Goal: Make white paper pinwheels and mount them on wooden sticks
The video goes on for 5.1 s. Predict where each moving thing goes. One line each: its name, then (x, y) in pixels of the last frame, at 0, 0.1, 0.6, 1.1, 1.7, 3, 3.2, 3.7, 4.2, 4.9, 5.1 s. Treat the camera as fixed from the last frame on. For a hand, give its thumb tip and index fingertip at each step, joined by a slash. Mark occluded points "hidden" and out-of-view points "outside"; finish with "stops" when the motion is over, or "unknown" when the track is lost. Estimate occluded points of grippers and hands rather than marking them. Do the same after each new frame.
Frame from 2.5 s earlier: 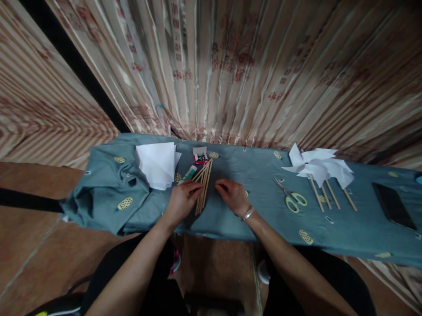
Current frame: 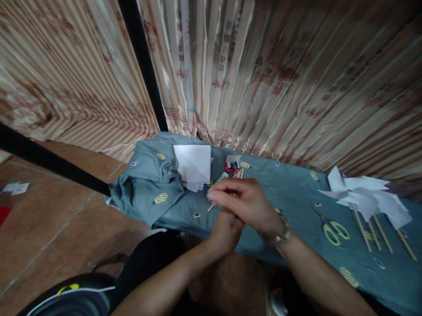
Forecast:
white square paper sheet: (193, 162) (193, 162) (192, 164) (200, 166) (291, 221) (283, 213) (282, 212) (282, 211) (282, 212) (284, 212) (285, 215)
left hand: (247, 222)/(256, 225) (252, 234)/(263, 238) (258, 250)/(269, 254) (260, 248)/(271, 252) (288, 254)/(300, 238) (281, 255)/(290, 236) (281, 255)/(289, 234) (281, 256)/(288, 233) (281, 258)/(287, 233) (281, 256)/(286, 231) (275, 253)/(282, 231)
right hand: (199, 197)/(198, 187) (197, 191)/(196, 181) (200, 182)/(199, 184) (205, 184)/(205, 186) (311, 242)/(305, 238) (294, 213)/(291, 214) (294, 212)/(292, 214) (294, 212)/(292, 213) (294, 213)/(293, 213) (289, 221)/(292, 207) (298, 230)/(303, 214)

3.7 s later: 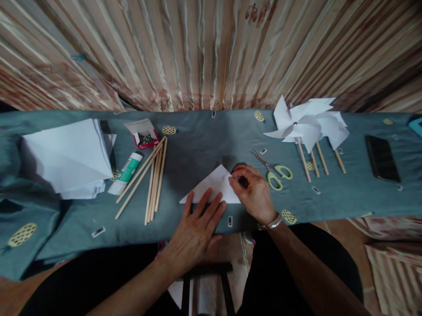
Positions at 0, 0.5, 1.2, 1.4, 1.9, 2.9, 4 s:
white square paper sheet: (214, 184) (215, 185) (218, 186) (221, 189) (228, 194) (238, 202) (245, 230)
left hand: (221, 232)/(225, 206) (222, 234)/(225, 205) (222, 231)/(225, 203) (217, 230)/(221, 204) (195, 237)/(197, 212) (215, 191)/(206, 162) (216, 215)/(221, 228)
right hand: (231, 178)/(231, 178) (232, 178)/(231, 179) (225, 191)/(229, 171) (237, 196)/(242, 175) (267, 201)/(258, 185) (266, 226)/(255, 208) (258, 219)/(244, 207)

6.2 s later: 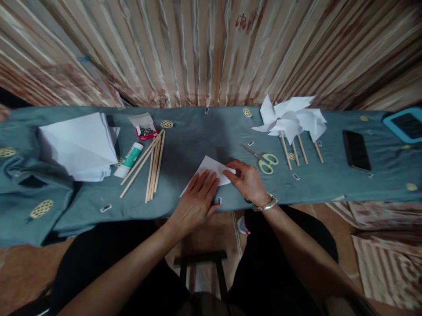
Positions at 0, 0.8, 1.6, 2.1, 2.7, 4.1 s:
white square paper sheet: (211, 171) (211, 171) (213, 176) (209, 176) (226, 174) (194, 136)
green-handled scissors: (260, 158) (260, 158) (260, 158) (260, 158) (260, 158) (222, 175)
right hand: (224, 171)/(224, 169) (225, 170)/(224, 167) (245, 176)/(244, 161) (233, 182)/(231, 171) (249, 167)/(246, 166) (229, 183)/(222, 174)

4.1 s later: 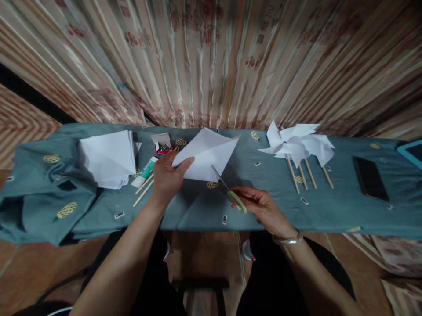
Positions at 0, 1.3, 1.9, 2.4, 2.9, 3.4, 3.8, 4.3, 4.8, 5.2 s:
white square paper sheet: (206, 154) (206, 148) (207, 150) (208, 151) (207, 151) (207, 151) (209, 155) (214, 160) (213, 160) (216, 163)
green-handled scissors: (230, 192) (236, 201) stops
left hand: (192, 158)/(188, 159) (196, 159)/(192, 158) (196, 161)/(192, 158) (196, 160)/(192, 159) (196, 161)/(193, 160) (196, 161)/(193, 160) (198, 164)/(195, 161) (203, 167)/(201, 163) (203, 167)/(199, 164) (206, 171)/(203, 167)
right hand: (236, 202)/(231, 192) (241, 214)/(223, 203) (236, 218)/(222, 205) (232, 216)/(222, 206) (228, 217)/(222, 205) (228, 217)/(223, 206) (227, 215)/(221, 206) (227, 213)/(226, 211) (226, 214)/(224, 200) (228, 212)/(221, 198)

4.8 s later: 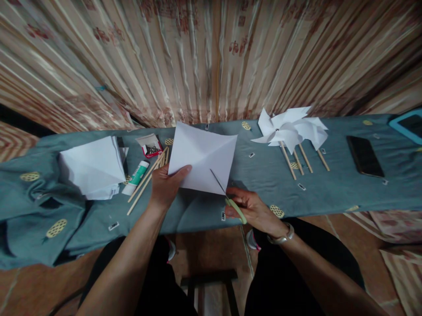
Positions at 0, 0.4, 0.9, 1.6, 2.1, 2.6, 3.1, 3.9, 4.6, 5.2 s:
white square paper sheet: (202, 158) (207, 161) (207, 161) (209, 162) (209, 162) (206, 161) (197, 156) (222, 190) (210, 165) (182, 146)
green-handled scissors: (228, 198) (229, 199) (230, 199) (230, 200) (230, 200) (228, 202) (249, 202) (252, 181) (241, 168) (220, 206)
left hand: (193, 167)/(189, 164) (196, 170)/(193, 166) (197, 171)/(193, 168) (198, 171)/(194, 167) (198, 171)/(195, 168) (195, 169)/(191, 167) (187, 167)/(184, 164) (211, 189)/(206, 189) (222, 184)/(218, 171) (187, 161)/(178, 152)
right hand: (222, 213)/(219, 197) (223, 210)/(216, 196) (222, 215)/(217, 194) (222, 216)/(216, 194) (222, 217)/(217, 195) (223, 221)/(223, 212) (252, 222)/(240, 211) (244, 187)/(243, 172) (229, 176)/(234, 164) (210, 219)/(209, 208)

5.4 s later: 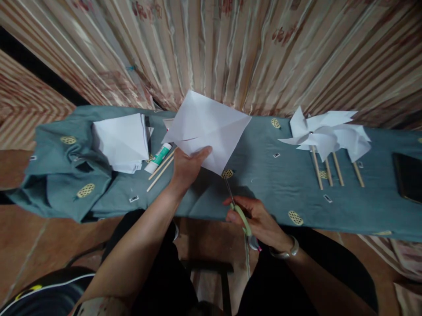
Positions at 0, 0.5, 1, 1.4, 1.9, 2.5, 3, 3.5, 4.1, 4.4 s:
white square paper sheet: (208, 131) (211, 134) (218, 139) (217, 138) (216, 138) (215, 139) (215, 139) (220, 141) stops
left hand: (213, 146)/(205, 138) (215, 149)/(208, 143) (220, 156)/(213, 148) (219, 156)/(214, 150) (219, 155)/(213, 148) (218, 155)/(212, 147) (218, 155)/(211, 149) (222, 161)/(214, 149) (221, 161)/(213, 148) (224, 163)/(217, 150)

